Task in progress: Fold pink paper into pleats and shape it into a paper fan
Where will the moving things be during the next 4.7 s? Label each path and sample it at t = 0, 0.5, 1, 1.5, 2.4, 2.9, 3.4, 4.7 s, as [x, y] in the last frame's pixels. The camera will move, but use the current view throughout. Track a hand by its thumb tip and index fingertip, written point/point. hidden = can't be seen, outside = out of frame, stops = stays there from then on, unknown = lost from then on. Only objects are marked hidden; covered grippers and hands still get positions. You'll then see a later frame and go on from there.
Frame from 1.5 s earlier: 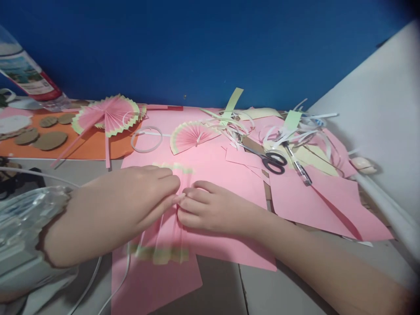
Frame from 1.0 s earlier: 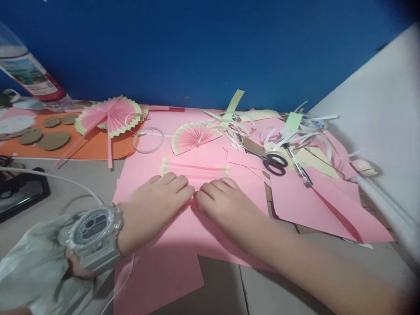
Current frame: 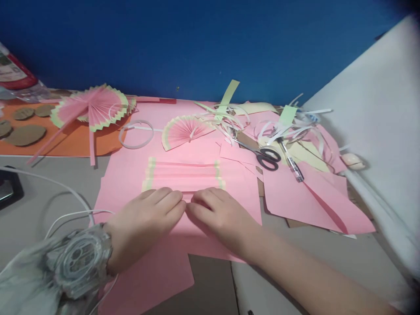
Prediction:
left hand: [166, 211]/[177, 213] [150, 203]/[152, 205] [150, 200]/[151, 201] [136, 207]/[169, 202] [140, 240]/[155, 203] [135, 241]/[153, 204] [133, 230]/[144, 203] [145, 210]/[141, 216]
right hand: [198, 209]/[190, 209] [202, 201]/[208, 207] [207, 200]/[205, 202] [214, 217]/[192, 200] [227, 223]/[200, 204] [231, 229]/[213, 208] [197, 209]/[191, 213] [199, 204]/[202, 213]

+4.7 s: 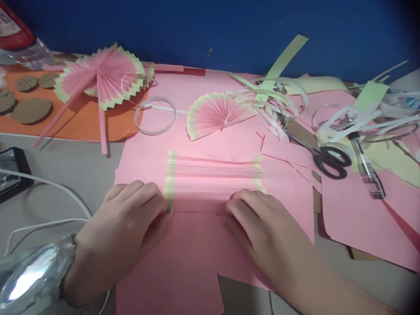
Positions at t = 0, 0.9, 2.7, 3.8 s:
pleated pink paper with green edges: [213, 186] [212, 180] [236, 295] [215, 262]
left hand: [164, 212]/[160, 218] [156, 225]/[207, 215] unknown
right hand: [231, 213]/[233, 224] [264, 210]/[268, 217] [299, 225]/[299, 239] [221, 211]/[223, 210]

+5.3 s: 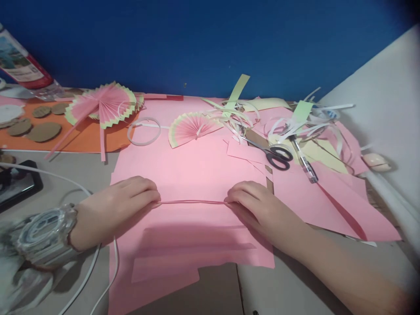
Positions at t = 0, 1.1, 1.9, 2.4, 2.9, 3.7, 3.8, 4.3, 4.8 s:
pleated pink paper with green edges: [194, 234] [193, 242] [197, 218] [196, 192] [191, 196] [193, 193] [193, 193] [191, 192] [180, 256]
left hand: [151, 202]/[158, 202] [130, 219]/[159, 212] [170, 208]/[176, 204] [151, 186]/[182, 185] [141, 226]/[169, 221] [155, 210]/[153, 213] [156, 210]/[153, 212] [161, 212]/[170, 210] unknown
right hand: [235, 204]/[229, 205] [251, 224]/[234, 213] [229, 203]/[233, 208] [226, 192]/[218, 196] [217, 224]/[211, 229] [226, 214]/[226, 219] [226, 214]/[225, 217] [222, 216]/[213, 217] [214, 213]/[216, 228]

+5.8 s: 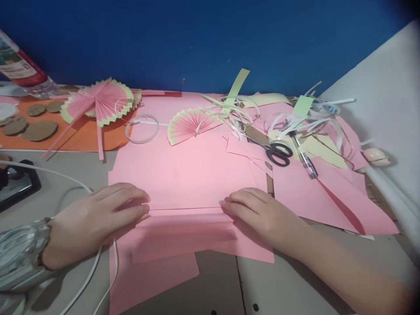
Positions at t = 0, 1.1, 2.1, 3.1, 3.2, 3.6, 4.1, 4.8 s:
pleated pink paper with green edges: [186, 229] [191, 177] [189, 193] [187, 193] [187, 193] [188, 188] [188, 193] [187, 193]
right hand: [237, 209]/[222, 207] [250, 202]/[242, 209] [224, 210]/[215, 215] [213, 209]/[214, 217] [218, 209]/[218, 216] [201, 210]/[198, 214] [220, 209]/[221, 216] [214, 208]/[211, 212]

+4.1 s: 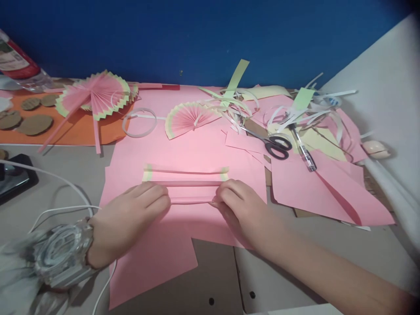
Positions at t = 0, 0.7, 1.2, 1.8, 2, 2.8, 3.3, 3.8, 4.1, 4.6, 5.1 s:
pleated pink paper with green edges: [186, 186] [185, 186] [185, 184] [186, 182] [187, 181] [191, 228] [187, 219] [187, 211] [185, 209] [184, 209] [185, 204]
left hand: [156, 205]/[164, 210] [159, 205]/[158, 203] [158, 201]/[152, 203] [151, 194]/[163, 192] [151, 195]/[167, 193] [174, 208]/[179, 217] [169, 199]/[155, 210] [157, 199]/[149, 210] [151, 196]/[148, 205] [147, 201]/[146, 204] [147, 193]/[153, 195]
right hand: [218, 201]/[219, 208] [212, 201]/[209, 204] [206, 193]/[214, 200] [215, 202]/[203, 200] [215, 202]/[205, 200] [207, 206]/[207, 216] [207, 199]/[215, 207] [221, 195]/[221, 204] [225, 197]/[226, 206] [221, 198]/[227, 208] [226, 194]/[219, 197]

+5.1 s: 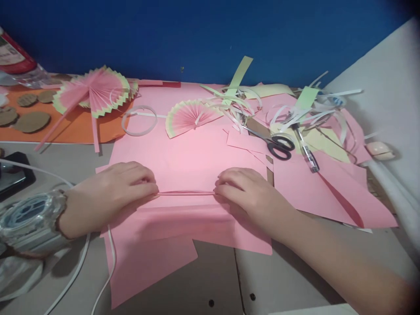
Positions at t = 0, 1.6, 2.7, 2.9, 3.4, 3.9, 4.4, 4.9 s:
pleated pink paper with green edges: [186, 205] [187, 224] [180, 203] [182, 202] [189, 187] [187, 195] [186, 192] [200, 225]
small flat pink paper sheet: [150, 258] [150, 258] [80, 255] [25, 210] stops
left hand: [147, 193]/[153, 196] [159, 201]/[165, 203] [106, 190]/[111, 171] [124, 135]/[156, 142] [153, 126]/[160, 137] [169, 176]/[171, 176] [166, 181]/[168, 182] [170, 200]/[180, 204]
right hand: [227, 195]/[220, 198] [215, 204]/[208, 205] [208, 193]/[200, 196] [206, 194]/[201, 195] [218, 188]/[206, 185] [215, 185]/[205, 186] [213, 182]/[209, 184] [212, 198]/[242, 211]

